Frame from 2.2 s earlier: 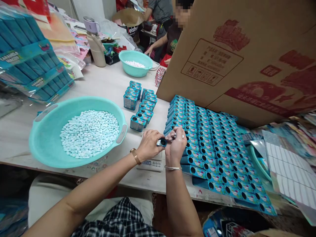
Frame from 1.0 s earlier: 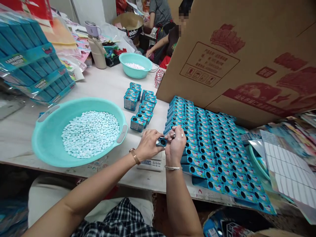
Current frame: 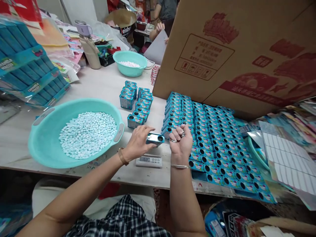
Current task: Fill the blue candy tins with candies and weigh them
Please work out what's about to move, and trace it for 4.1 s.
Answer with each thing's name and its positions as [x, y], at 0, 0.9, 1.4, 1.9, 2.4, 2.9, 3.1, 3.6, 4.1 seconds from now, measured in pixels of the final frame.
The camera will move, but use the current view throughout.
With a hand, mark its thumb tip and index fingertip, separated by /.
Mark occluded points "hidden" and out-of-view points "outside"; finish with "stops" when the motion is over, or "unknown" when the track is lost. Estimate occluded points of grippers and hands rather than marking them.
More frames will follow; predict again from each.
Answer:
blue candy tin: [155, 139] [154, 138] [160, 136] [163, 135] [156, 141] stops
left hand: [156, 144]/[156, 130] [159, 141]/[158, 131] [168, 139]/[167, 139] [168, 140]/[168, 142] [162, 128]/[160, 129] [166, 148]/[165, 132] [161, 151]/[162, 135] [157, 149]/[158, 134] [160, 146]/[157, 131]
right hand: [187, 122]/[183, 128] [173, 119]/[169, 126] [179, 121]/[174, 127] [180, 122]/[174, 128] [203, 130]/[200, 135] [214, 150]/[213, 155] [213, 151]/[211, 157] [198, 131]/[191, 137] [176, 122]/[172, 127]

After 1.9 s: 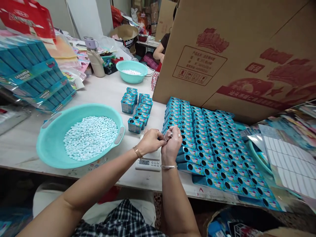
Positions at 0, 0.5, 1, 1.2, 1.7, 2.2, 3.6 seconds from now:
blue candy tin: [161, 138] [154, 143] [156, 144] [155, 143] [155, 143] [154, 143] [161, 146]
left hand: [166, 142]/[166, 144] [160, 131]/[158, 132] [164, 151]/[163, 135] [160, 153]/[161, 138] [156, 151]/[157, 137] [159, 149]/[156, 135] [167, 142]/[163, 138]
right hand: [177, 125]/[172, 130] [199, 133]/[197, 138] [210, 152]/[209, 157] [210, 153]/[208, 159] [194, 133]/[188, 139] [173, 125]/[169, 130] [213, 154]/[209, 160]

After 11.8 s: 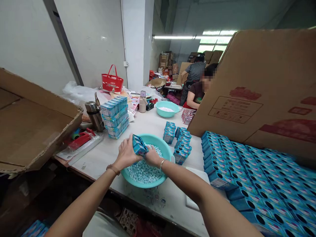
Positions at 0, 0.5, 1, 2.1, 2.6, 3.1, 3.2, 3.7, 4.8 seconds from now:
blue candy tin: [140, 149] [142, 161] [142, 151] [140, 159] [142, 164] [145, 159] [145, 158] [141, 153] [142, 152]
blue candy tin: [139, 144] [142, 156] [140, 147] [140, 153] hidden hidden hidden [138, 148] [139, 146]
blue candy tin: [138, 140] [142, 152] [139, 142] [139, 147] hidden hidden hidden [136, 144] [137, 140]
left hand: [140, 157]/[132, 134] [140, 162]/[142, 144] [144, 158]/[134, 138] [140, 165]/[138, 141] [141, 167]/[146, 149] [142, 162]/[139, 145] [142, 161]/[138, 144] [145, 158]/[131, 140] [145, 159]/[132, 139]
right hand: [144, 158]/[141, 154] [153, 144]/[152, 145] unknown

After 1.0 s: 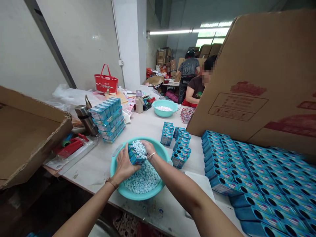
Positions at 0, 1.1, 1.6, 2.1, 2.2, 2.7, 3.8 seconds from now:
blue candy tin: [136, 158] [134, 168] [137, 171] [139, 166] [139, 165] [135, 160] [135, 159]
blue candy tin: [134, 153] [133, 161] hidden hidden hidden [131, 155] [132, 153]
blue candy tin: [133, 147] [132, 154] hidden hidden hidden [129, 150] [130, 147]
left hand: [139, 165]/[127, 144] [134, 174]/[130, 147] [135, 175]/[141, 155] [137, 169]/[133, 150] [137, 168]/[132, 150] [139, 166]/[123, 147] [139, 167]/[124, 145]

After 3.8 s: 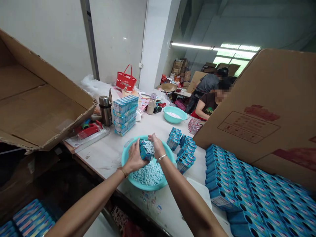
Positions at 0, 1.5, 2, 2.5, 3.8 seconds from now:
blue candy tin: [146, 154] [145, 163] [141, 185] hidden [145, 166]
blue candy tin: [144, 148] [147, 155] [144, 166] hidden [148, 156]
blue candy tin: [143, 142] [147, 147] [144, 156] hidden [147, 149]
left hand: [148, 162]/[138, 140] [151, 168]/[141, 142] [147, 181]/[135, 147] unknown
right hand: [154, 133]/[147, 137] [160, 138]/[150, 141] [156, 144]/[150, 144] [144, 157]/[144, 156] [155, 143]/[150, 143]

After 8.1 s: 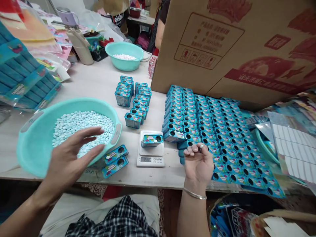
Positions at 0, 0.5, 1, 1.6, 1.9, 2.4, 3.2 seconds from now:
blue candy tin: [152, 140] [152, 140] [150, 141] [154, 139] [150, 142] [172, 144] hidden
left hand: [105, 144]/[103, 130] [77, 163]/[73, 155] [140, 149]/[144, 140] [160, 138]/[161, 137] [161, 144]/[163, 137] [181, 140]/[176, 141] [29, 168]/[36, 155]
right hand: [202, 146]/[201, 147] [170, 143]/[167, 140] [170, 142]/[168, 137] [189, 162]/[186, 159] [201, 170]/[196, 165] [181, 165]/[176, 163] [96, 131]/[92, 131]

